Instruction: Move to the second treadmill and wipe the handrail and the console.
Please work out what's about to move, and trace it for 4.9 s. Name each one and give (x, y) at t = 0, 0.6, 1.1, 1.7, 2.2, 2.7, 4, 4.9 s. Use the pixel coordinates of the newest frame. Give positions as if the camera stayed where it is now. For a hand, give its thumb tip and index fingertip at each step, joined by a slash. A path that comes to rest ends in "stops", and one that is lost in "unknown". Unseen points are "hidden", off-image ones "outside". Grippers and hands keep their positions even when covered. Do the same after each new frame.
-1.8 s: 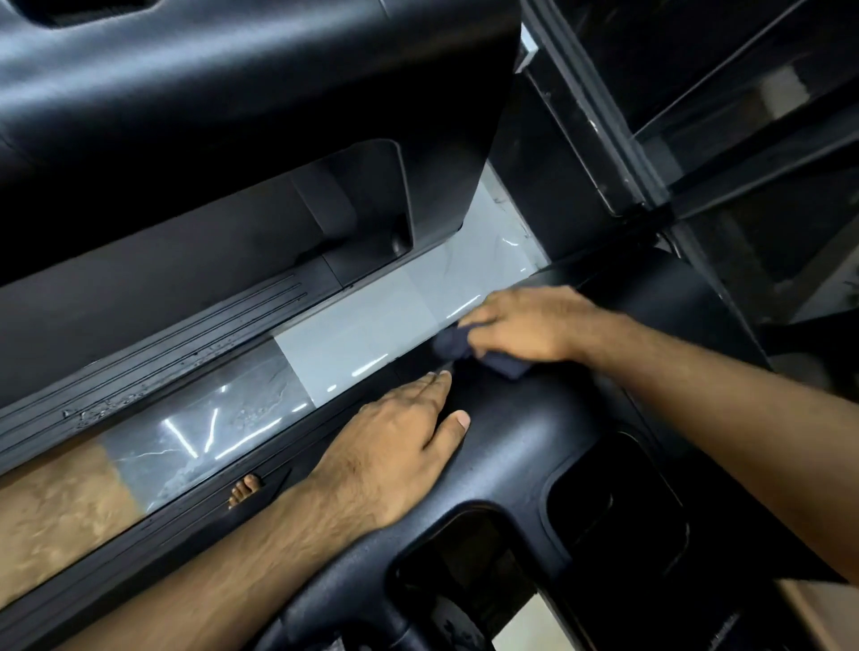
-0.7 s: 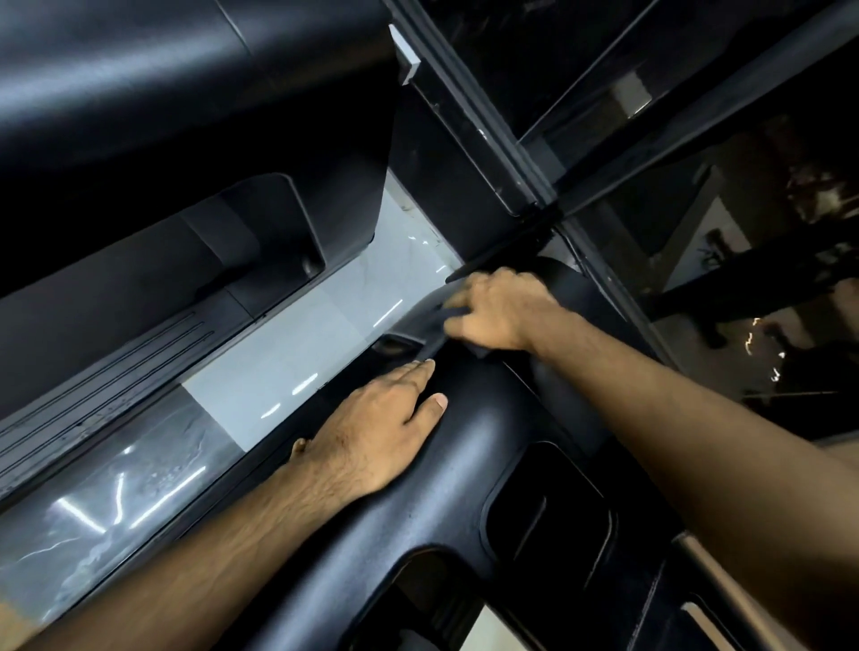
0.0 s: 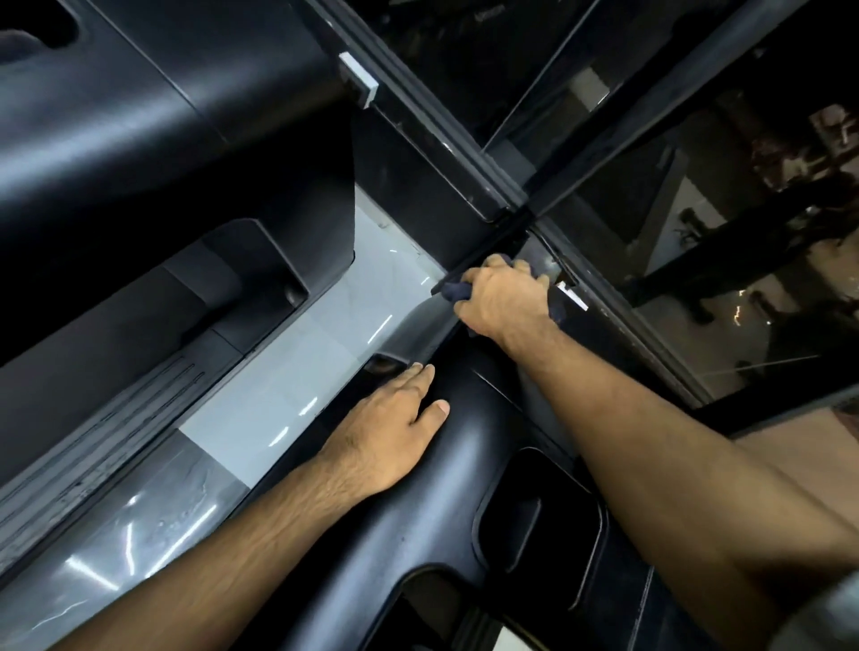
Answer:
dark blue cleaning cloth: (464, 287) outside outside outside outside outside outside outside
left hand: (444, 395)/(433, 353) outside outside outside outside outside outside unknown
right hand: (465, 308)/(467, 288) outside/(309, 619) outside outside outside outside outside outside

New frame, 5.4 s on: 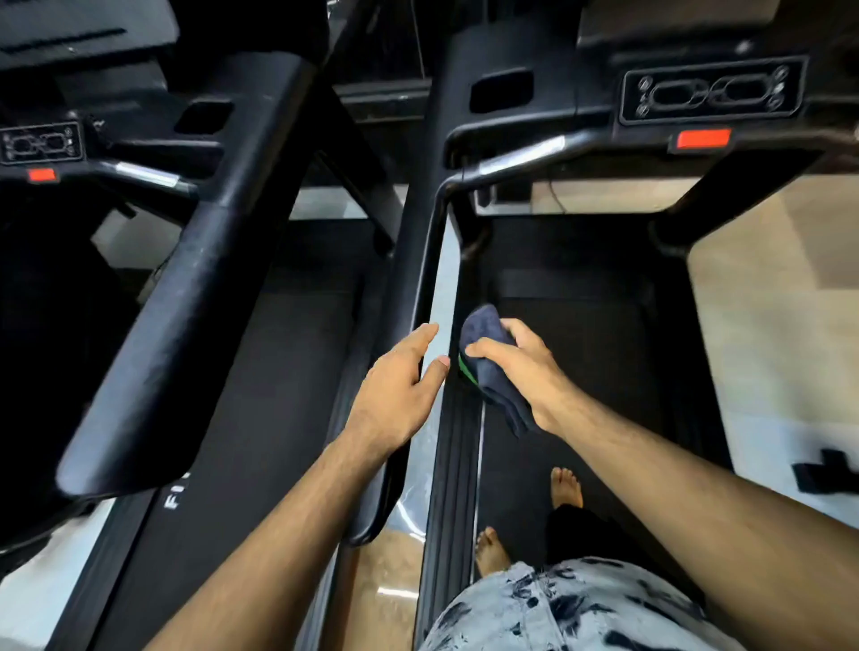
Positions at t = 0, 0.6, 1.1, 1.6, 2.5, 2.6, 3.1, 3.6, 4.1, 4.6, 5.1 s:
dark blue cleaning cloth: (491, 368) (748, 220) outside outside outside outside outside (835, 130) (858, 145) outside outside
left hand: (445, 356)/(435, 321) (681, 197)/(672, 163) (831, 104)/(842, 58) (786, 108)/(810, 61) (800, 103)/(817, 68) (794, 102)/(818, 66) (769, 103)/(813, 63) (773, 99)/(815, 58) (779, 97)/(811, 66) (786, 95)/(830, 59) (788, 86)/(843, 39)
right hand: (473, 352)/(478, 339) (751, 196)/(752, 170) outside (796, 112)/(803, 109) outside outside (835, 116)/outside (818, 97)/(820, 125) (851, 107)/(842, 155) outside outside/(854, 128)

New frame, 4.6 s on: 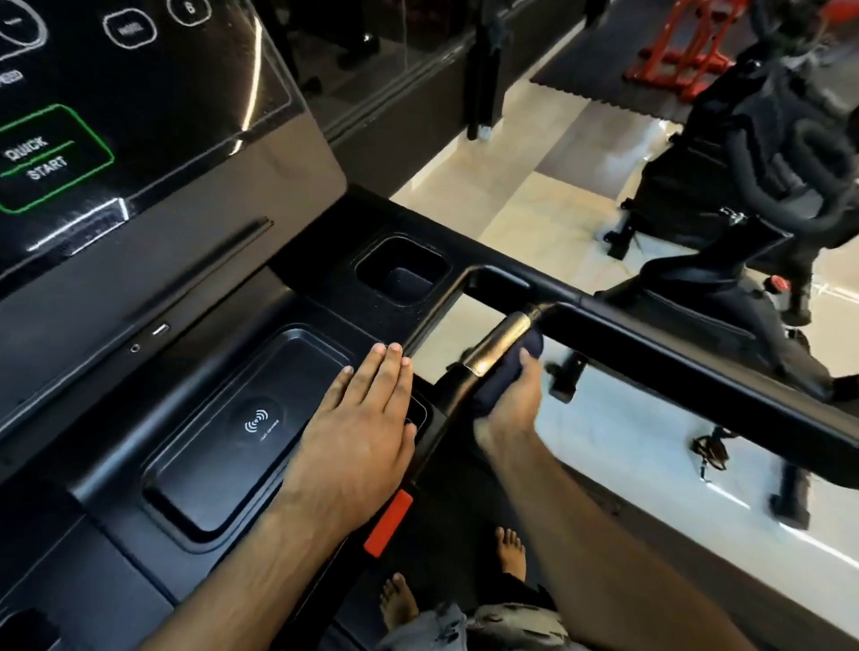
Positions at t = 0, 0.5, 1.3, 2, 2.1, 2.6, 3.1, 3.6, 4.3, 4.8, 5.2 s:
dark blue cleaning cloth: (507, 370) (493, 381) (461, 315) (405, 344) (413, 336) (467, 291) (449, 296) (376, 306) (333, 251) (343, 281) (440, 264)
left hand: (411, 419)/(403, 355) (410, 425)/(404, 352) (366, 347)/(356, 300) (351, 326)/(318, 288) (352, 327)/(319, 288) (353, 321)/(323, 281) (353, 317)/(323, 280) (327, 315)/(310, 279) (312, 332)/(280, 299) (316, 327)/(289, 301) (353, 312)/(326, 281)
right hand: (515, 350)/(490, 351) (498, 355)/(463, 358) (481, 286)/(485, 275) (425, 312)/(434, 313) (438, 305)/(444, 306) (503, 283)/(487, 279) (465, 276)/(467, 277) (356, 309)/(367, 272) (321, 300)/(294, 266) (334, 314)/(318, 274) (410, 286)/(433, 246)

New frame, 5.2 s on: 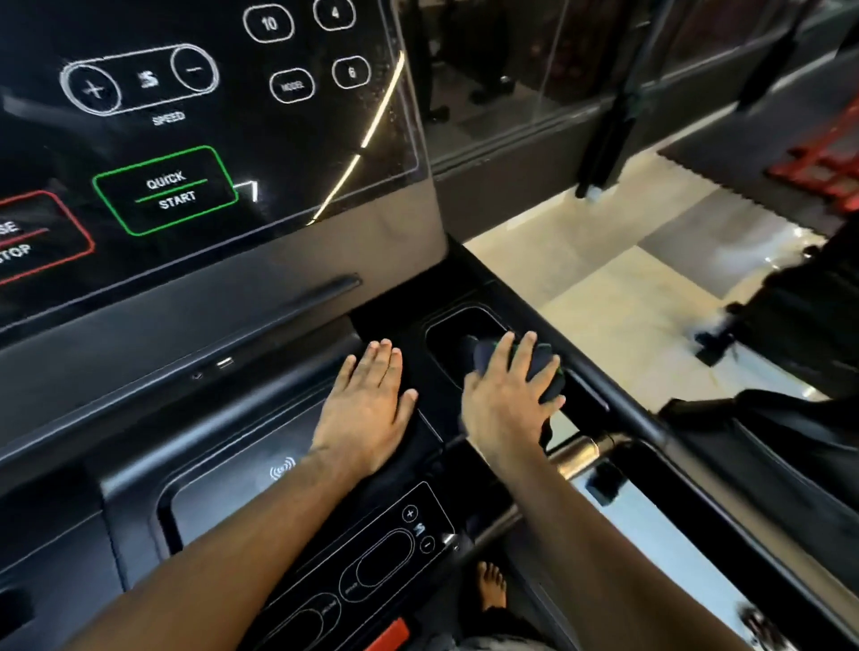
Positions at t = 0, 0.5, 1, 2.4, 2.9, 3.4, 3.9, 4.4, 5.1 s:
dark blue cleaning cloth: (517, 357) (539, 335) (498, 276) (427, 235) (436, 218) (475, 263) (509, 280) (524, 299) (563, 330)
left hand: (412, 385)/(395, 341) (421, 366)/(402, 326) (429, 354)/(404, 318) (445, 338)/(409, 311) (445, 332)/(417, 302) (456, 324)/(432, 297) (474, 321)/(452, 293) (496, 316)/(473, 292) (516, 334)/(508, 304)
right hand: (478, 371)/(514, 335) (504, 335)/(537, 309) (478, 286)/(492, 258) (400, 275)/(378, 251) (426, 231)/(424, 213) (467, 278)/(461, 248) (490, 300)/(489, 266) (510, 302)/(515, 291) (548, 334)/(549, 324)

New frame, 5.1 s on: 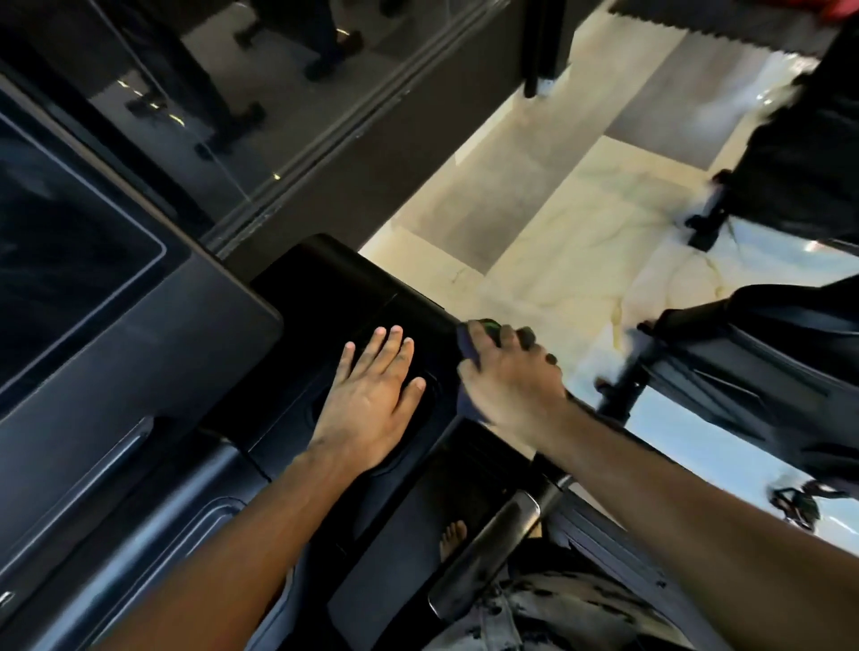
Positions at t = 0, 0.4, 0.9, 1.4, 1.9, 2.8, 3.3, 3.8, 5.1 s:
dark blue cleaning cloth: (483, 344) (479, 355) (519, 379) (578, 422) (569, 411) (644, 445) (752, 497) (763, 524) outside
left hand: (419, 377)/(408, 333) (439, 385)/(431, 338) (479, 402)/(473, 352) (504, 419)/(502, 367) (537, 434)/(534, 380) (605, 480)/(604, 422) (647, 509)/(648, 448) (711, 555)/(694, 475) outside
right hand: (463, 359)/(470, 334) (484, 365)/(487, 338) (511, 386)/(517, 354) (564, 389)/(571, 375) (569, 430)/(573, 394) (653, 470)/(657, 434) (714, 499)/(730, 484) (788, 525)/(783, 504) outside

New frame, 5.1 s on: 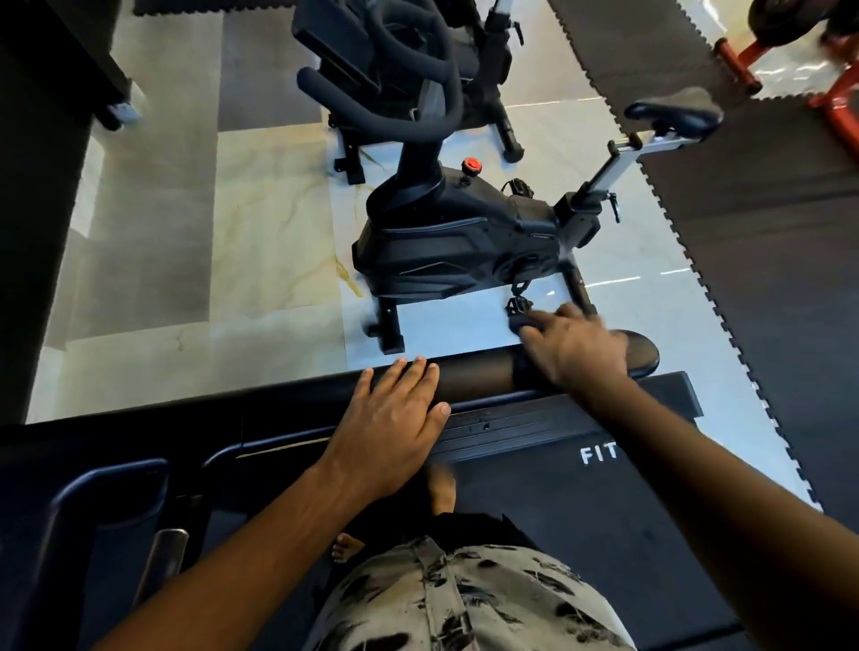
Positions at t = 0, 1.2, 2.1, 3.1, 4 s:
dark blue cleaning cloth: (532, 336) (567, 354) (54, 498) outside outside
left hand: (445, 400)/(435, 358) (492, 380)/(494, 351) outside outside outside
right hand: (523, 323)/(525, 311) (545, 375)/(557, 339) (36, 509)/(0, 474) outside outside

